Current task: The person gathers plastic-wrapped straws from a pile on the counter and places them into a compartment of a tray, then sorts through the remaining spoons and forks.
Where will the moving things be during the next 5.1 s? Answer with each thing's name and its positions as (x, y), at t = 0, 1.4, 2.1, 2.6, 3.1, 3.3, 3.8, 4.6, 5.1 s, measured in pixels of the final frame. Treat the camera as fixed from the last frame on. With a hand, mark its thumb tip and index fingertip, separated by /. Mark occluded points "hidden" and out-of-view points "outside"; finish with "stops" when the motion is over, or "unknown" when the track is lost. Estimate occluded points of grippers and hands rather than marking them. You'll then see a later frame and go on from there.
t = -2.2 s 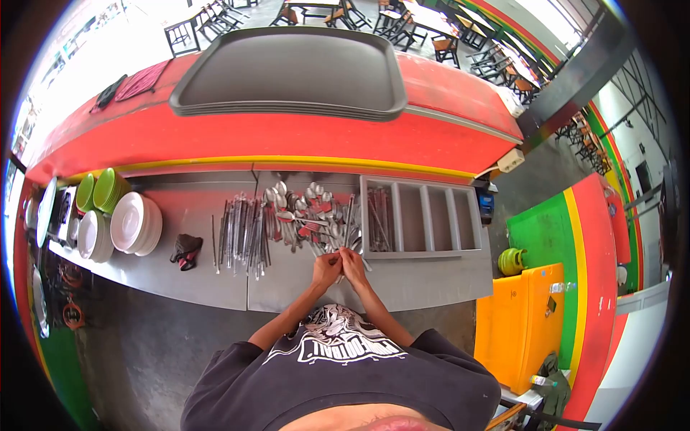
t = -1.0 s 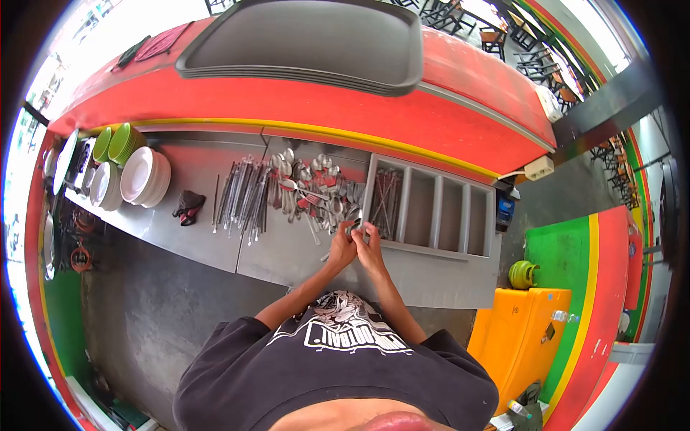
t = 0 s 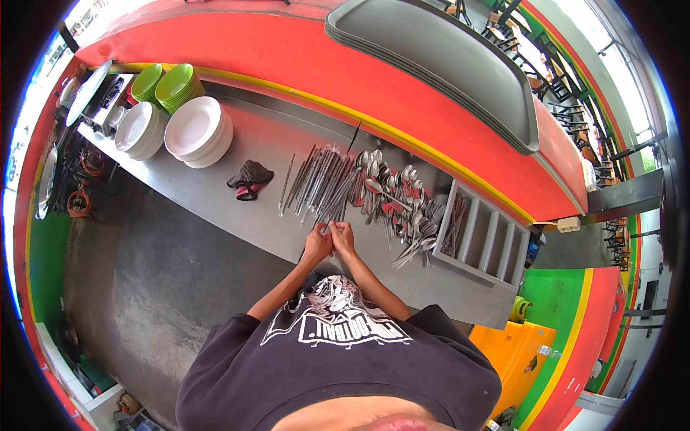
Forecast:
bunch of plastic-wrapped straws: (337, 201) (418, 208) (485, 242) (474, 226) (473, 226) (473, 225) (475, 229) (471, 226) hidden
left hand: (332, 233)/(325, 226) (404, 240)/(400, 237) (462, 251)/(458, 249) (465, 241)/(459, 243) (460, 246)/(454, 245) (462, 243)/(452, 244) (461, 244)/(453, 248) (420, 251)/(419, 244) (344, 229)/(342, 216)
right hand: (330, 222)/(336, 226) (409, 229)/(403, 236) (468, 244)/(461, 251) (468, 247)/(462, 254) (467, 247)/(462, 253) (465, 248)/(461, 255) (465, 249)/(463, 256) (459, 245)/(459, 249) (370, 254)/(371, 255)

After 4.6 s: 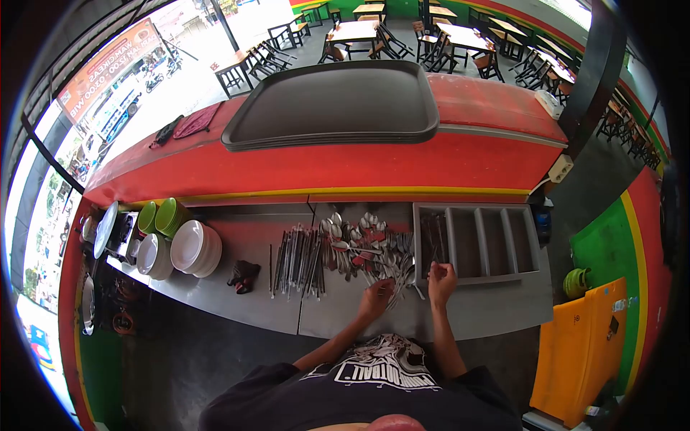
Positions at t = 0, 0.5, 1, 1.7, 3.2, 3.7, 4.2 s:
bunch of plastic-wrapped straws: hidden hidden (312, 272) (319, 270) (431, 242) (437, 239) (439, 237)
left hand: (391, 287)/(390, 281) (318, 292)/(312, 282) (309, 299)/(307, 294) (311, 296)/(309, 296) (420, 273)/(419, 272) (430, 262)/(427, 260) (434, 258)/(430, 259)
right hand: (433, 264)/(437, 268) (347, 307)/(351, 307) (311, 297)/(321, 288) (316, 289)/(323, 288) (423, 268)/(424, 272) (438, 261)/(436, 261) (438, 267)/(438, 261)

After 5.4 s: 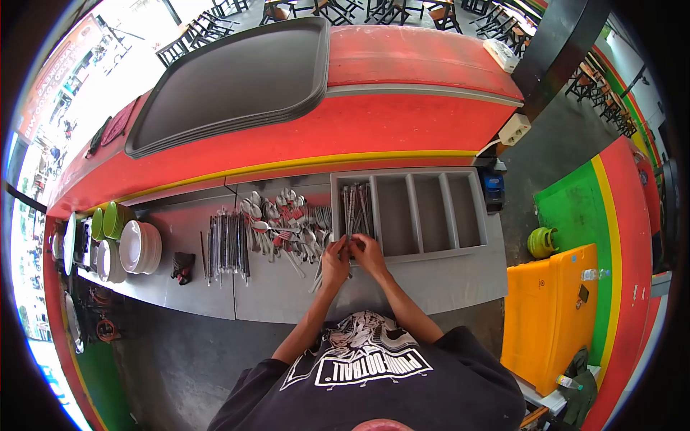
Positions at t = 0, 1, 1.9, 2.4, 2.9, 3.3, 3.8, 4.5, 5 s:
bunch of plastic-wrapped straws: hidden hidden (238, 242) (229, 242) (253, 236) (312, 227) (354, 216) hidden hidden
left hand: (344, 249)/(345, 236) (309, 264)/(306, 252) (239, 264)/(236, 261) (233, 271)/(234, 269) (257, 271)/(258, 270) (310, 263)/(309, 262) (348, 255)/(346, 254) (334, 262)/(335, 258) (250, 282)/(251, 284)
right hand: (351, 242)/(352, 236) (343, 239)/(344, 234) (248, 268)/(252, 260) (233, 263)/(237, 264) (257, 263)/(259, 265) (313, 252)/(312, 256) (350, 241)/(355, 237) (331, 249)/(335, 246) (250, 276)/(255, 273)

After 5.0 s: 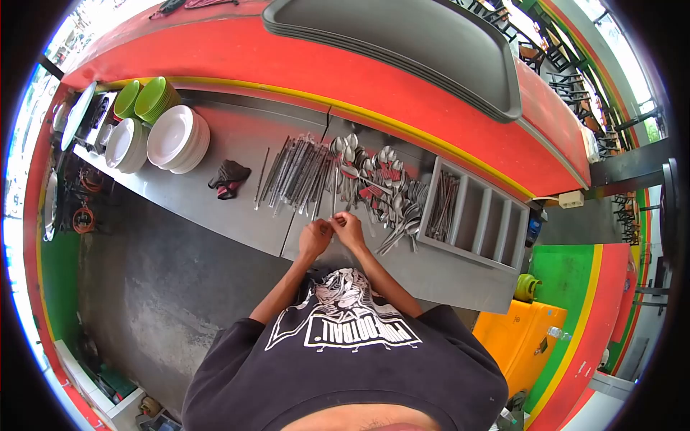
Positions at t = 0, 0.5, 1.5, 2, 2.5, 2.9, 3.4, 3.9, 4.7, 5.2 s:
bunch of plastic-wrapped straws: (331, 195) (317, 191) (420, 199) (454, 209) (455, 213) hidden hidden hidden hidden hidden
bunch of plastic-wrapped straws: hidden hidden hidden hidden hidden hidden hidden (318, 181) (326, 184) (351, 186)
left hand: (332, 226)/(328, 228) (310, 221)/(309, 219) (400, 231)/(396, 227) (442, 236)/(438, 233) (443, 229)/(437, 232) (391, 230)/(389, 231) (317, 214)/(311, 209) (309, 204)/(308, 198) (312, 207)/(311, 208) (343, 208)/(341, 208)
right hand: (331, 219)/(334, 218) (312, 215)/(320, 215) (405, 223)/(407, 226) (444, 229)/(440, 231) (447, 235)/(453, 227) (409, 224)/(411, 219) (331, 218)/(332, 214) (311, 210)/(320, 207) (316, 210)/(323, 214) (338, 218)/(340, 219)

